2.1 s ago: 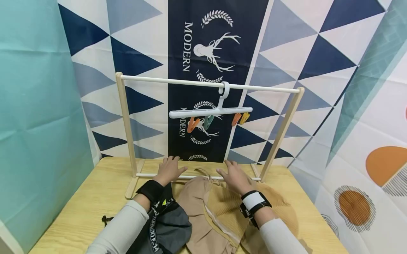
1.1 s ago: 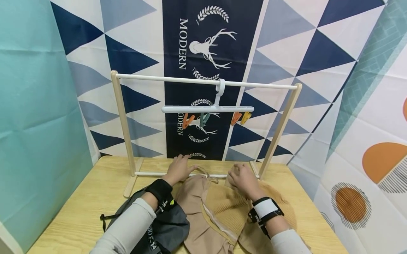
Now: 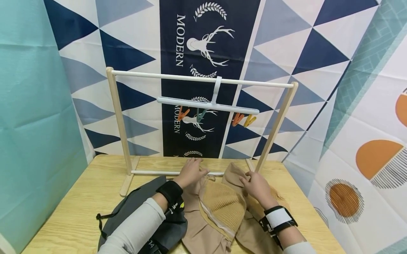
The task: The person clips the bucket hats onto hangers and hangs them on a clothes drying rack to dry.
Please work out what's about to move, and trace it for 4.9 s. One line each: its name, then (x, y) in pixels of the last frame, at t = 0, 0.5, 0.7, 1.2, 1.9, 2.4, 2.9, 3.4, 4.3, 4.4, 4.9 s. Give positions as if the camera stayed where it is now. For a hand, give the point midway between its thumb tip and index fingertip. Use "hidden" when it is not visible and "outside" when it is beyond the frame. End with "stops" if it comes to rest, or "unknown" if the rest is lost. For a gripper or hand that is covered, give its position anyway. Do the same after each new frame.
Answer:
tan straw bucket hat with fabric brim: (254, 210) (256, 214) (257, 215) (260, 216) (261, 213) (262, 213) (261, 214) (263, 212) (263, 212) (263, 212) (262, 209)
left hand: (213, 165) (222, 169) (226, 170) (235, 176) (243, 184) (247, 194) (251, 202) (250, 204) stops
right hand: (249, 177) (255, 183) (257, 185) (263, 190) (264, 197) (263, 205) (263, 208) (276, 201) (291, 219) stops

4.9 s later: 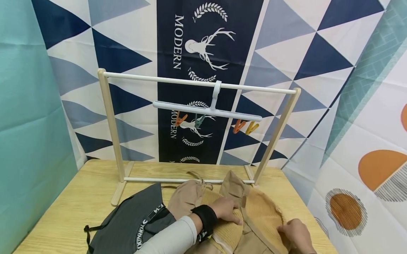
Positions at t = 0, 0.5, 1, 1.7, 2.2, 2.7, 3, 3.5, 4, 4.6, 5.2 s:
tan straw bucket hat with fabric brim: (261, 219) (260, 220) (262, 223) (263, 220) (261, 215) (261, 213) (260, 211) (260, 210) (259, 208) (259, 205) (261, 201)
left hand: (248, 216) (247, 217) (248, 215) (244, 202) (243, 190) (244, 181) (243, 179) (242, 172) (243, 168) (244, 165) (249, 163)
right hand: (289, 231) (290, 224) (291, 215) (288, 205) (282, 191) (279, 189) (277, 188) (273, 185) (269, 180) (267, 175) (269, 173)

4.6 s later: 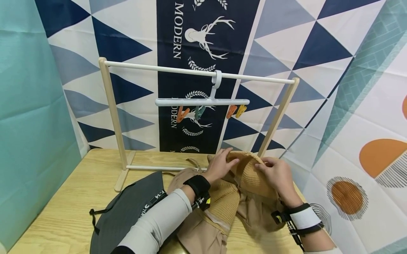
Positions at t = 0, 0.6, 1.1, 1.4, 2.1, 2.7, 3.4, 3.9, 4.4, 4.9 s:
tan straw bucket hat with fabric brim: (255, 190) (257, 187) (257, 186) (258, 185) (259, 178) (254, 179) (248, 184) (245, 181) (240, 177) (239, 177)
left hand: (242, 154) (247, 152) (247, 152) (246, 154) (253, 144) (253, 143) (249, 145) (245, 142) (242, 140) (241, 139)
right hand: (263, 163) (266, 160) (267, 161) (271, 163) (279, 157) (279, 156) (268, 163) (267, 151) (259, 132) (252, 121)

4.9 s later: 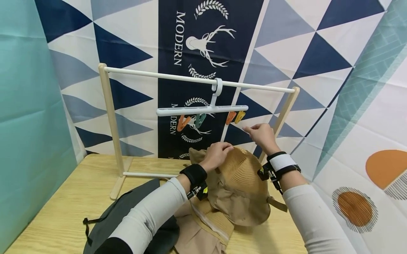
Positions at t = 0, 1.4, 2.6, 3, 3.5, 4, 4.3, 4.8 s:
tan straw bucket hat with fabric brim: (238, 186) (236, 181) (234, 182) (234, 181) (233, 181) stops
pale blue hanger with colored clips: (208, 109) (208, 109) (209, 110) (208, 110) (203, 110) (199, 109) stops
right hand: (252, 129) (251, 123) (246, 115) (248, 114) (249, 120) (247, 127) (247, 129) (246, 130)

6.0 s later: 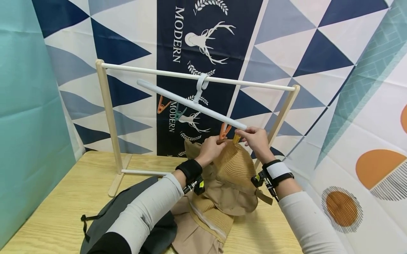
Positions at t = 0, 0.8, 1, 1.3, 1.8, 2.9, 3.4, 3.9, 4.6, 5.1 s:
left hand: (234, 140) (229, 143) (230, 145) (229, 147) (228, 147) (224, 150) (221, 155) (218, 161) (211, 170) (208, 179)
right hand: (244, 131) (244, 132) (244, 132) (245, 133) (246, 132) (241, 143) (240, 156) (232, 171) (220, 197) (219, 216)

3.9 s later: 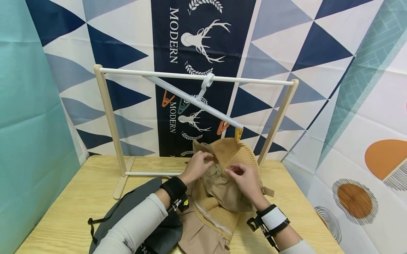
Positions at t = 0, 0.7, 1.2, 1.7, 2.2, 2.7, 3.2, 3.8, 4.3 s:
left hand: (220, 159) (213, 169) (211, 178) (207, 183) (206, 190) (209, 191) (212, 192) (211, 195) (209, 194)
right hand: (234, 168) (224, 195) (224, 214) (224, 222) (224, 217) (228, 206) (228, 205) (241, 209) (242, 211)

